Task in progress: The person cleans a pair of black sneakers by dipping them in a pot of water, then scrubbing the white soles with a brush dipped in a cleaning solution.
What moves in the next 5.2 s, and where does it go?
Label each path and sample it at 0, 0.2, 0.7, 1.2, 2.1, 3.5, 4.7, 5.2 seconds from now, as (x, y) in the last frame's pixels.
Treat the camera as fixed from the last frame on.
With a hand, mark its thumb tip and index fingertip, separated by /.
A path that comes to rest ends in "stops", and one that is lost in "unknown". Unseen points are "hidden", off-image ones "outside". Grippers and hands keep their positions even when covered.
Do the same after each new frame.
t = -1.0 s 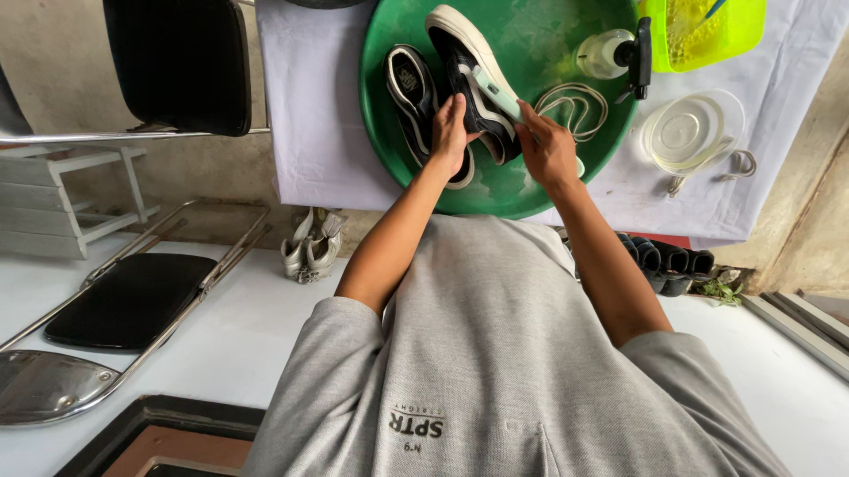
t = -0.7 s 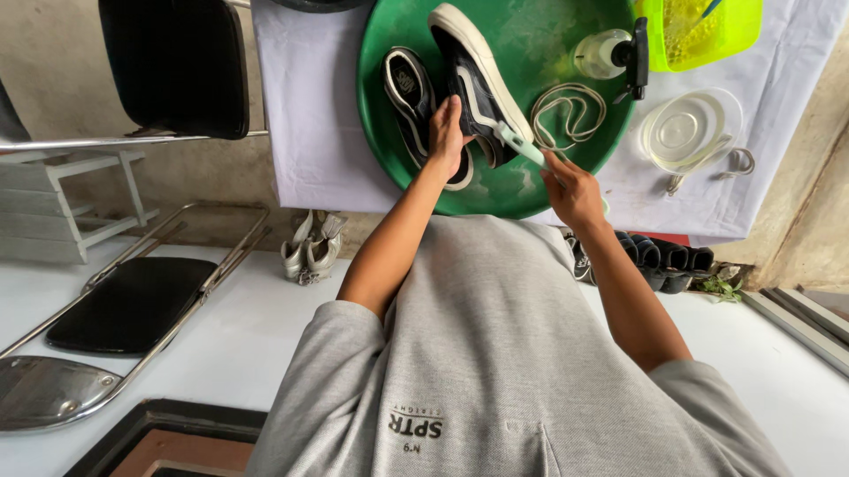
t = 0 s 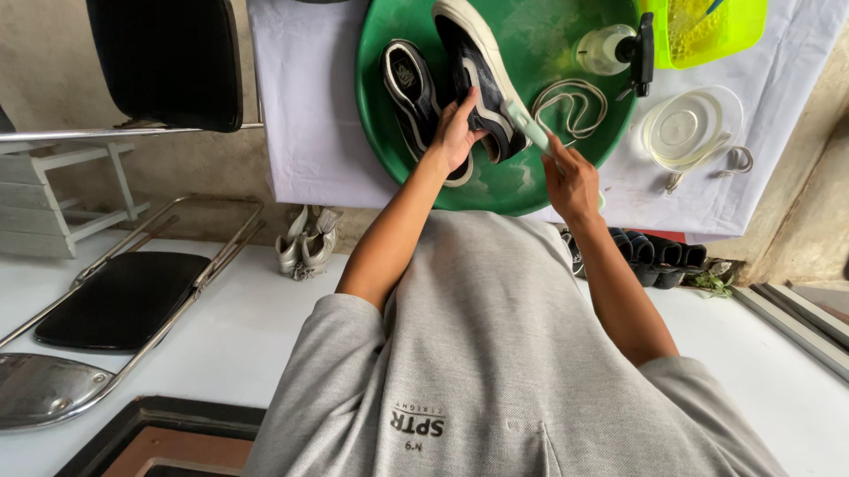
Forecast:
pale green scrub brush: (544, 143) (530, 123) (513, 120) (532, 151) (550, 168) (558, 160) (534, 135) (542, 154)
right hand: (545, 157)/(549, 130) (533, 140)/(536, 114) (519, 142)/(521, 116) (534, 164)/(533, 140) (554, 177)/(551, 153) (560, 175)/(557, 150) (538, 148)/(537, 122) (542, 165)/(541, 140)

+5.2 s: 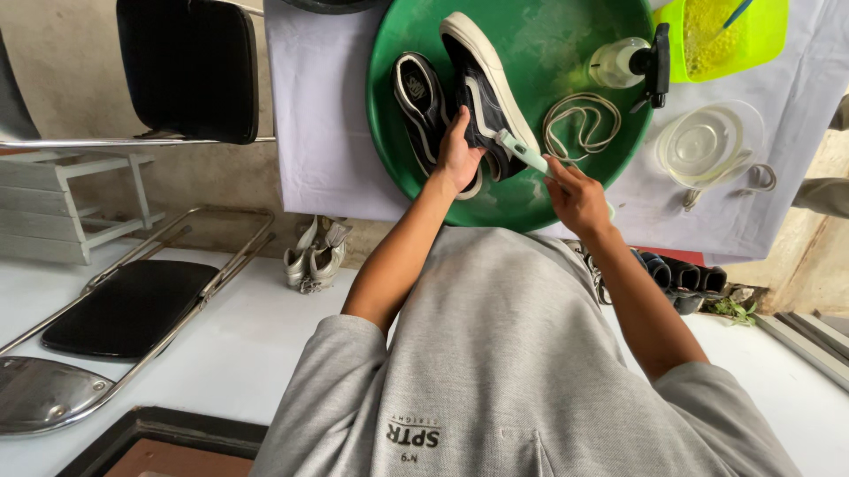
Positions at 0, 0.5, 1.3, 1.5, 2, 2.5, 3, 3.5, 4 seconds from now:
black sneaker with white sole: (488, 94) (485, 93) (512, 92) (505, 93) (499, 93) stops
pale green scrub brush: (544, 166) (520, 105) (549, 82) (546, 100) (547, 132) (534, 146) (541, 149) (546, 166) (551, 154)
left hand: (464, 108)/(479, 99) (473, 95)/(481, 87) (512, 83)/(501, 61) (500, 80)/(503, 64) (483, 97)/(488, 93) (477, 90)/(494, 90) (476, 93)/(490, 89) (478, 90)/(487, 82) (478, 95)/(491, 88)
right hand: (544, 177)/(542, 152) (526, 121)/(525, 93) (552, 102)/(560, 74) (548, 116)/(554, 87) (549, 150)/(554, 125) (536, 161)/(535, 136) (542, 164)/(543, 138) (545, 183)/(545, 158) (547, 167)/(550, 140)

